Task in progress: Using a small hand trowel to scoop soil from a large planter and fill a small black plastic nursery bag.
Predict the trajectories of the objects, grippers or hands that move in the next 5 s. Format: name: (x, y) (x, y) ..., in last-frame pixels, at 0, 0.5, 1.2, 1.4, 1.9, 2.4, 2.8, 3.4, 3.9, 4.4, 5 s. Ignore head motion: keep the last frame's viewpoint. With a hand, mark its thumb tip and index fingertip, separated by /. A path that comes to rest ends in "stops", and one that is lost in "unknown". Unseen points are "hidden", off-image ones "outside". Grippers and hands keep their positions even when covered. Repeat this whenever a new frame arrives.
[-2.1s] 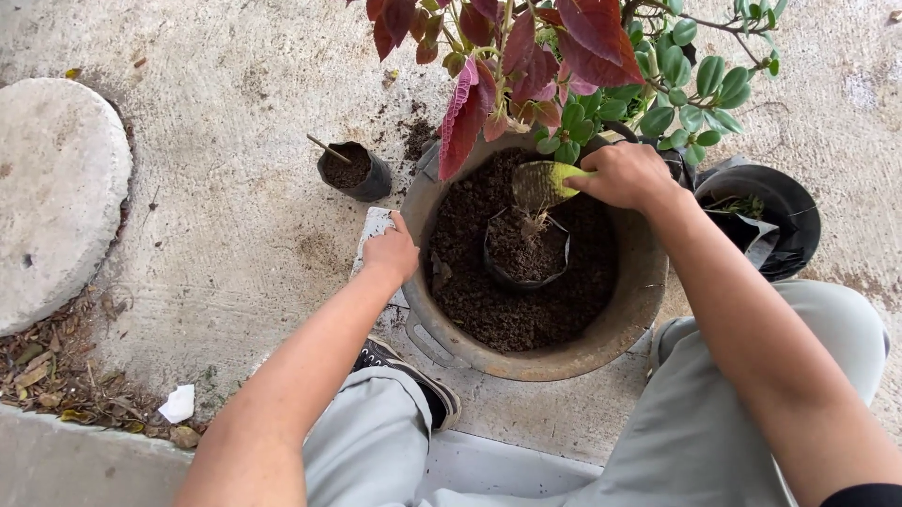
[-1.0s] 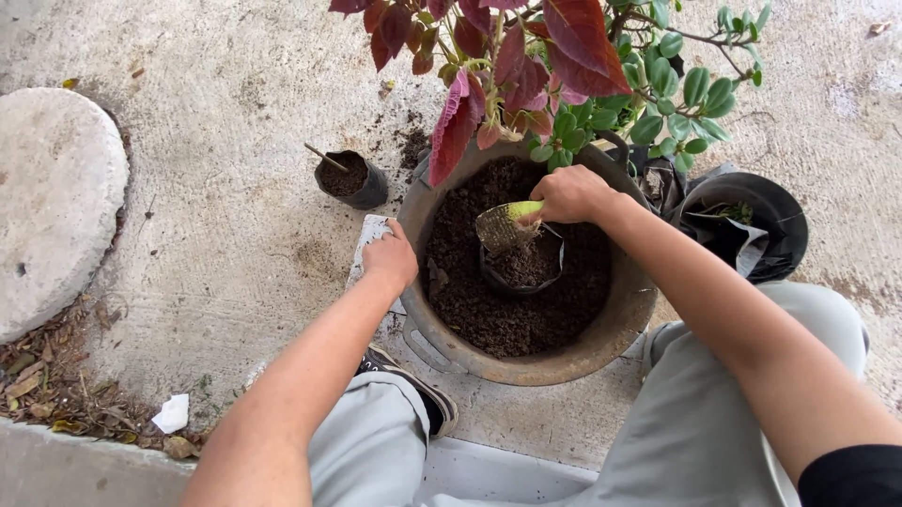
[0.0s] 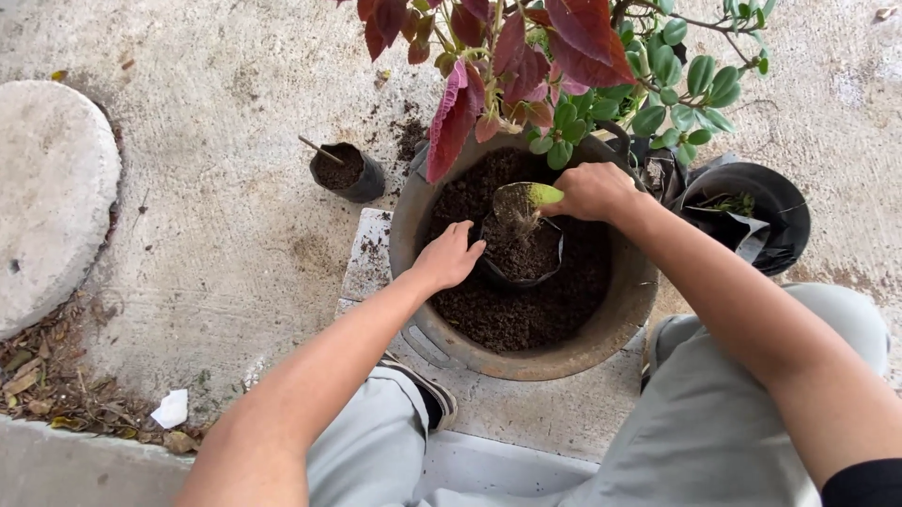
lime green hand trowel: (537, 197) (529, 192) (604, 215) (601, 259) (530, 270) (516, 282) (514, 287) (516, 270) (518, 264) (512, 316) (473, 292)
left hand: (480, 242)/(468, 225) (481, 243)/(478, 239) (478, 248)/(478, 252) (483, 248)/(474, 262) (461, 253)/(462, 263) (445, 257)/(448, 255) (437, 258)/(441, 261) (435, 259)/(438, 262) (432, 260)/(436, 263) (432, 257)/(433, 267) (412, 256)/(408, 250)
right hand: (540, 210)/(565, 204) (529, 204)/(552, 199) (602, 233)/(629, 234) (608, 282)/(634, 282) (531, 289)/(564, 293) (516, 292)/(548, 305) (513, 300)/(544, 314) (519, 275)/(547, 309) (521, 276)/(549, 302) (514, 337)/(536, 345) (473, 311)/(492, 311)

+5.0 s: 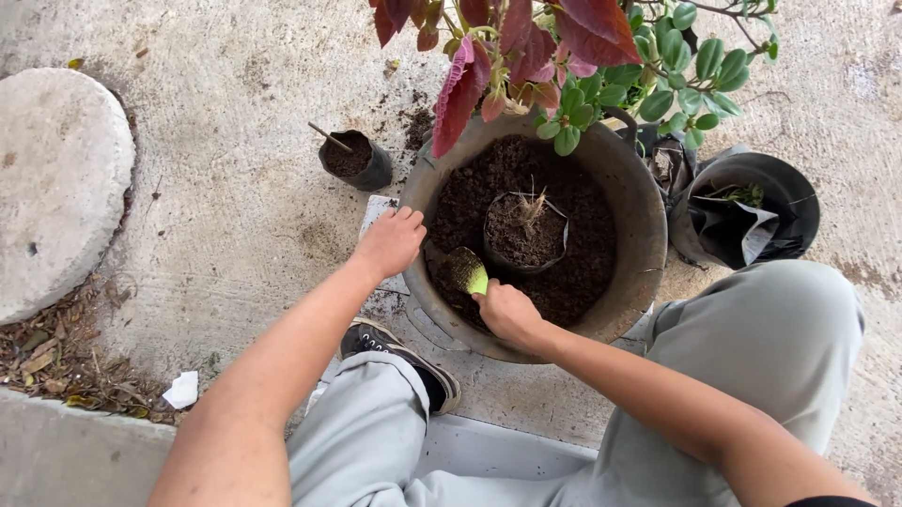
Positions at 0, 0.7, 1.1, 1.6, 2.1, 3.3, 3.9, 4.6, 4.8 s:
lime green hand trowel: (475, 279) (508, 303) (542, 249) (544, 243) (532, 252) (606, 257) (617, 211) (590, 247) (590, 247)
left hand: (415, 242)/(411, 235) (435, 264)/(433, 252) (426, 257)/(422, 250) (434, 256)/(429, 250) (480, 235)/(476, 245) (469, 228)/(468, 244) (479, 206)/(476, 206) (504, 200)/(494, 195) (506, 189)/(500, 199)
right hand: (475, 297)/(494, 298) (513, 314)/(535, 321) (550, 280)/(570, 281) (562, 274)/(567, 254) (546, 281)/(555, 266) (621, 274)/(639, 276) (612, 224)/(631, 234) (561, 241)/(571, 252) (563, 238)/(570, 249)

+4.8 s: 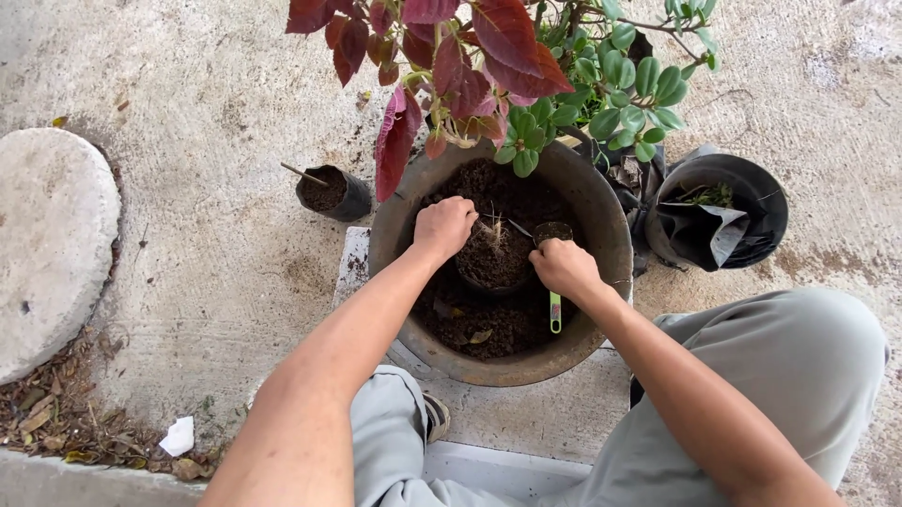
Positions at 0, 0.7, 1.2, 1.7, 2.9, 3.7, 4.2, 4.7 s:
black nursery bag with dry rooty stub: (495, 256) (493, 255) (491, 256) (487, 258) (241, 143) (347, 130) (364, 150) (331, 131)
left hand: (472, 213)/(468, 223) (454, 234)/(440, 254) (448, 242)/(440, 258) (448, 247)/(437, 264) (283, 166)/(285, 188) (359, 164)/(353, 180) (377, 183)/(373, 198) (343, 224)/(344, 244)
right hand: (534, 256)/(543, 265) (529, 252)/(540, 263) (533, 255)/(538, 268) (531, 259)/(534, 275) (361, 148)/(370, 168) (414, 154)/(427, 167) (424, 170)/(432, 185) (380, 212)/(397, 225)

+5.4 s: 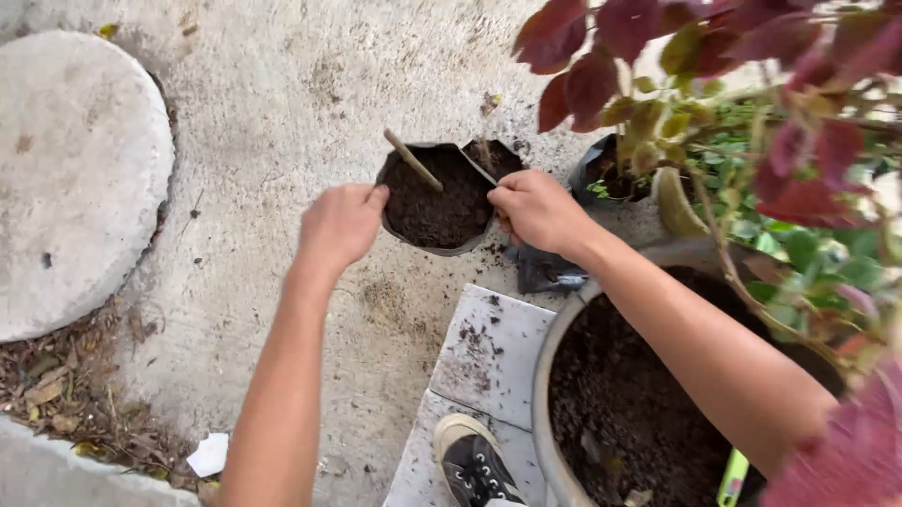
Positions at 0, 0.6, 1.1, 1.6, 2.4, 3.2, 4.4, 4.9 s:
lime green hand trowel: (737, 462) (737, 462) (737, 462) (737, 462) (694, 382) (701, 353) (766, 361) (788, 422)
black nursery bag with stick cutting: (437, 199) (625, 356) (674, 426) (657, 406) (655, 395) stops
left hand: (384, 195)/(384, 214) (534, 290)/(525, 314) (589, 380)/(574, 404) (577, 359)/(552, 378) (531, 337)/(524, 327) (555, 335)/(514, 332) (491, 309)/(478, 308) (668, 372)/(668, 345)
right hand: (500, 195)/(503, 225) (668, 325)/(664, 337) (686, 396)/(694, 420) (670, 377)/(675, 385) (648, 389)/(663, 388) (690, 348)/(684, 351) (742, 355)/(739, 366) (747, 407)/(743, 404)

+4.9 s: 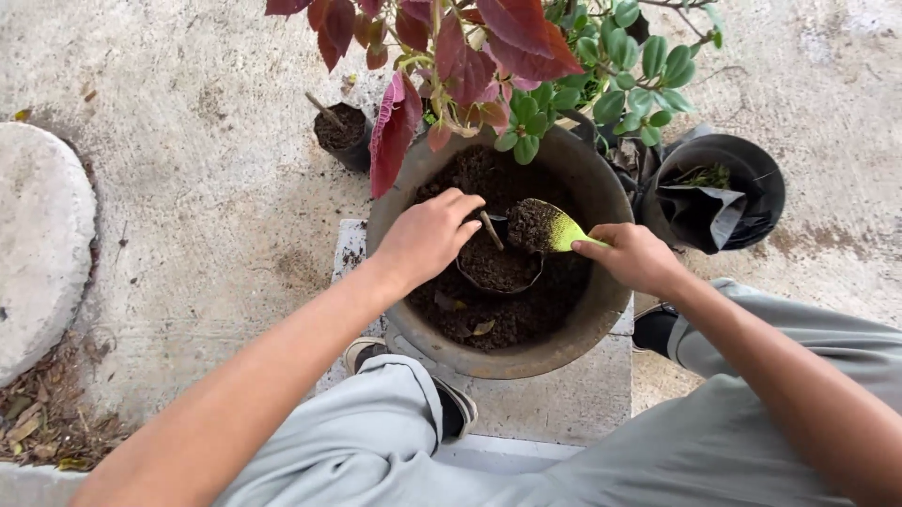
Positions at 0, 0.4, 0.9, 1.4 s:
lime green hand trowel: (562, 234) (573, 231) (575, 246) (584, 249)
black nursery bag with stick cutting: (499, 258) (507, 259) (517, 266) (515, 265)
left hand: (472, 222)/(478, 204) (490, 214)/(492, 217) (504, 220)/(502, 234) (500, 229)/(494, 233)
right hand: (576, 250)/(587, 254) (581, 247)/(592, 252) (586, 260)/(597, 260) (598, 254)/(617, 261)

